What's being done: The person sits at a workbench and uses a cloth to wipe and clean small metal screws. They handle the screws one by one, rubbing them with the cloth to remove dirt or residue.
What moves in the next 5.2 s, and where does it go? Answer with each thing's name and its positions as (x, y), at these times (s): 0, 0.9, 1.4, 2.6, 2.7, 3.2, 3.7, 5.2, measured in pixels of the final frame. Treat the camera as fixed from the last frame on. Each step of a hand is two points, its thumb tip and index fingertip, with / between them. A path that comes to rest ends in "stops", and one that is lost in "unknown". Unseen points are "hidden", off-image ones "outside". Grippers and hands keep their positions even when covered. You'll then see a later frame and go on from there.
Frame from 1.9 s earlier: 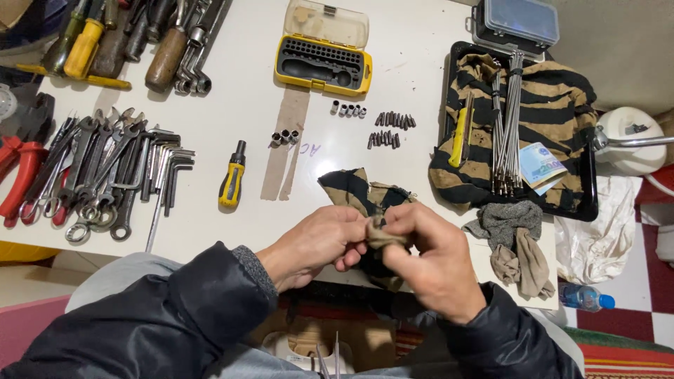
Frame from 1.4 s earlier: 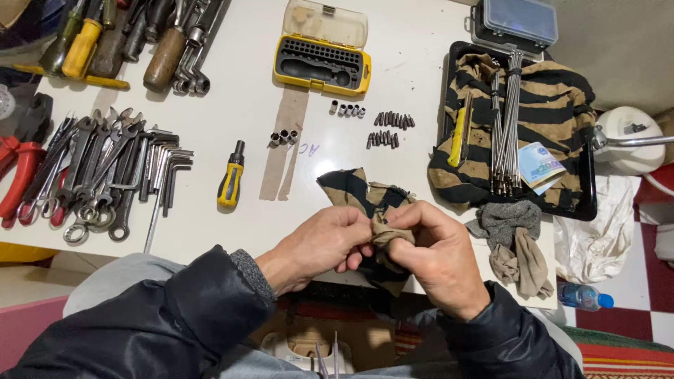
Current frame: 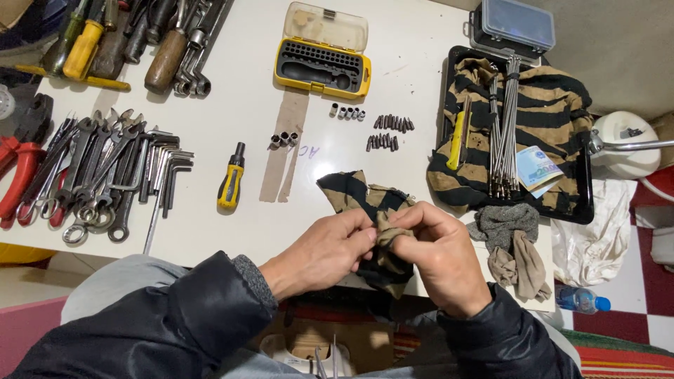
left hand: (375, 232)/(367, 247) (365, 217)/(369, 219) (364, 206)/(370, 217) (378, 226)/(374, 231) (376, 228)/(376, 233) (372, 221)/(357, 243) (377, 225)/(377, 227) (367, 206)/(363, 231)
right hand: (394, 245)/(398, 233) (404, 227)/(400, 203) (421, 213)/(414, 195) (389, 236)/(381, 229) (388, 237)/(381, 227) (384, 246)/(375, 238) (387, 235)/(385, 233) (399, 233)/(393, 223)

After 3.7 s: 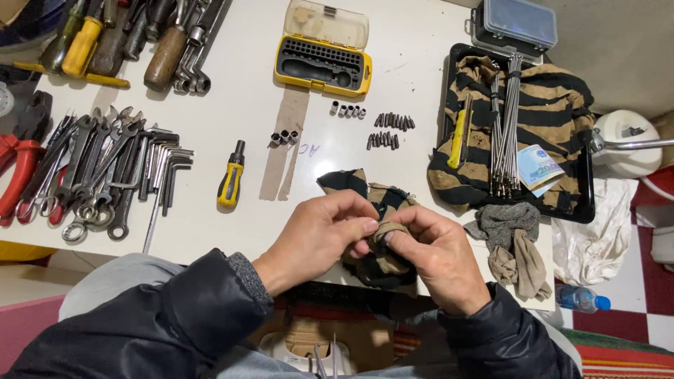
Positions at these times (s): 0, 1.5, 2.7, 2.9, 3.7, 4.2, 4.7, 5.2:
small metal socket: hidden (369, 216) (372, 213) (373, 212) (374, 211) (361, 204) (371, 216) (371, 235)
left hand: (376, 224)/(376, 225) (367, 205)/(362, 230) (378, 227)/(375, 228) (371, 208)/(368, 214) (370, 210)/(387, 202) (362, 194)/(369, 197) (369, 211)/(373, 204) (370, 229)/(369, 238)
right hand: (387, 233)/(384, 232) (398, 231)/(392, 222) (391, 232)/(385, 221) (416, 210)/(415, 193) (412, 214)/(409, 194) (400, 226)/(393, 220) (389, 237)/(381, 226) (396, 241)/(382, 234)

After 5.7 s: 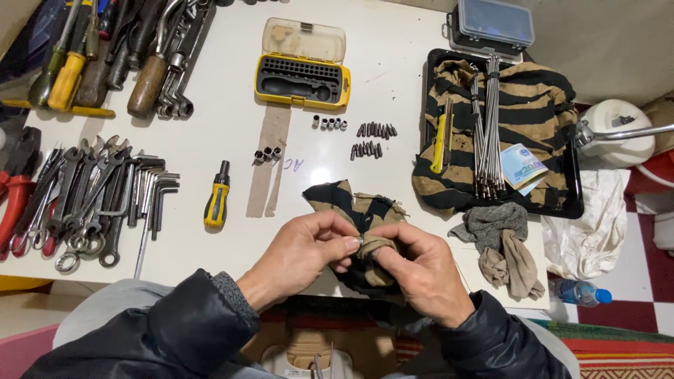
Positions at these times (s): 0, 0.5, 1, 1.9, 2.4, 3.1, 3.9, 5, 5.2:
small metal socket: (359, 242) (359, 245) (356, 241) hidden hidden hidden hidden (350, 227) (349, 233)
left hand: (358, 243)/(357, 243) (358, 241)/(357, 249) (354, 234)/(354, 244) (354, 230)/(352, 242) (353, 233)/(349, 244) (350, 235)/(346, 249) (351, 229)/(348, 239) (345, 222)/(348, 229) (347, 224)/(353, 231)

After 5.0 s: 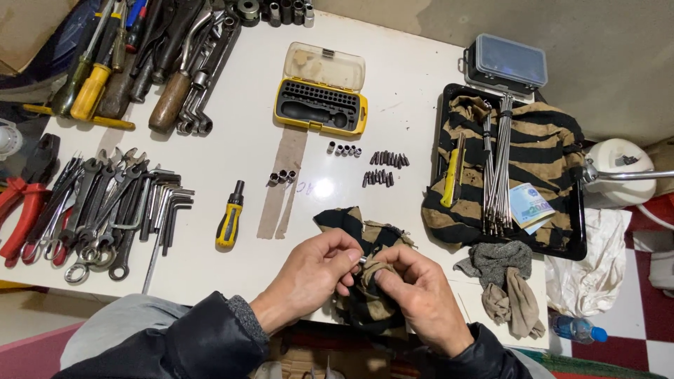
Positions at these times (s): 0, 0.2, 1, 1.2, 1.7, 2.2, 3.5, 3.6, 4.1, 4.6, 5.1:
tan and black striped rag: (370, 271) (371, 271) (368, 254) (370, 255) (375, 259) (371, 256) (373, 270) (373, 270) (377, 267) (374, 260) (376, 261)
small metal socket: (362, 260) (361, 266) (357, 273) (359, 269) (362, 259) hidden (359, 271) (359, 270) (360, 257) (360, 260) (367, 266)
left hand: (358, 255)/(360, 262) (360, 257)/(365, 265) (361, 254)/(345, 282) (362, 269)/(358, 277) (360, 249)/(360, 262) (362, 254)/(363, 260) (361, 254)/(361, 270) (362, 254)/(363, 270) (360, 246)/(361, 256) (361, 251)/(362, 259) (366, 256)/(367, 263)
right hand: (376, 272)/(370, 268) (376, 275)/(370, 267) (373, 278)/(366, 272) (374, 283)/(370, 277) (387, 261)/(379, 247) (379, 278)/(370, 263) (374, 277)/(373, 271) (376, 277)/(374, 269) (389, 263)/(381, 252) (381, 273)/(372, 266) (379, 272)/(374, 270)

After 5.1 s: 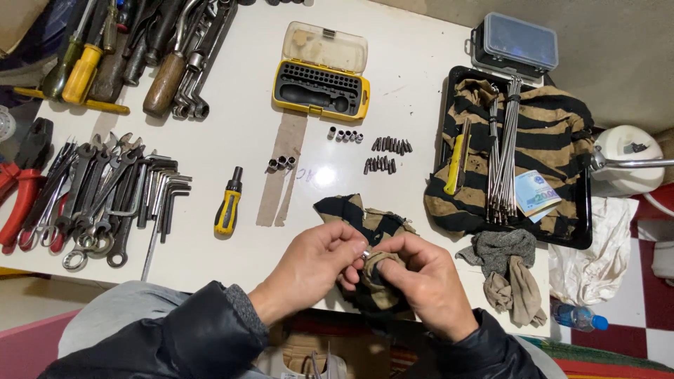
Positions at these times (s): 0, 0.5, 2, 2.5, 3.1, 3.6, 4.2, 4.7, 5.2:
left hand: (365, 245)/(366, 252) (362, 249)/(360, 262) (361, 244)/(357, 262) (364, 250)/(366, 254) (365, 249)/(360, 264) (362, 237)/(359, 253) (366, 248)/(362, 259) (366, 250)/(364, 259) (364, 241)/(356, 260)
right hand: (378, 261)/(373, 259) (376, 267)/(371, 260) (379, 262)/(370, 243) (379, 258)/(370, 234) (382, 261)/(372, 241) (383, 256)/(376, 243) (380, 263)/(373, 255) (379, 264)/(371, 257) (385, 262)/(376, 253)

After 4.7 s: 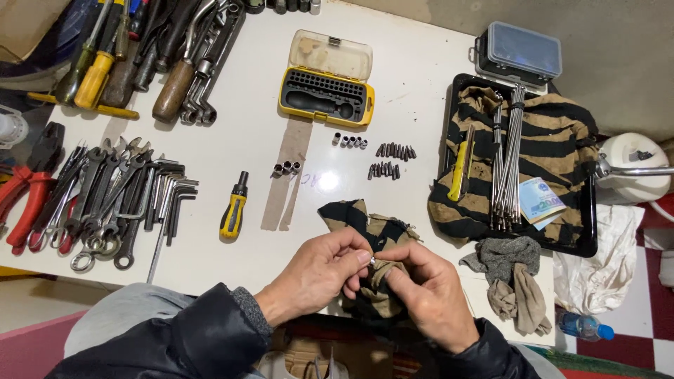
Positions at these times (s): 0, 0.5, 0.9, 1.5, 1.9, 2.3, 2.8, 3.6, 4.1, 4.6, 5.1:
left hand: (370, 255)/(368, 265) (368, 246)/(360, 265) (368, 253)/(363, 265) (368, 253)/(359, 272) (371, 258)/(367, 265) (371, 254)/(354, 274) (365, 270)/(362, 274) (366, 261)/(366, 267) (364, 245)/(369, 240) (367, 233)/(364, 252) (366, 235)/(360, 256)
right hand: (383, 269)/(375, 263) (389, 268)/(380, 259) (387, 271)/(380, 266) (385, 273)/(378, 265) (377, 273)/(375, 268) (378, 281)/(372, 278) (374, 280)/(382, 274) (379, 278)/(377, 265) (387, 263)/(376, 241) (381, 263)/(373, 239) (375, 266)/(371, 233)

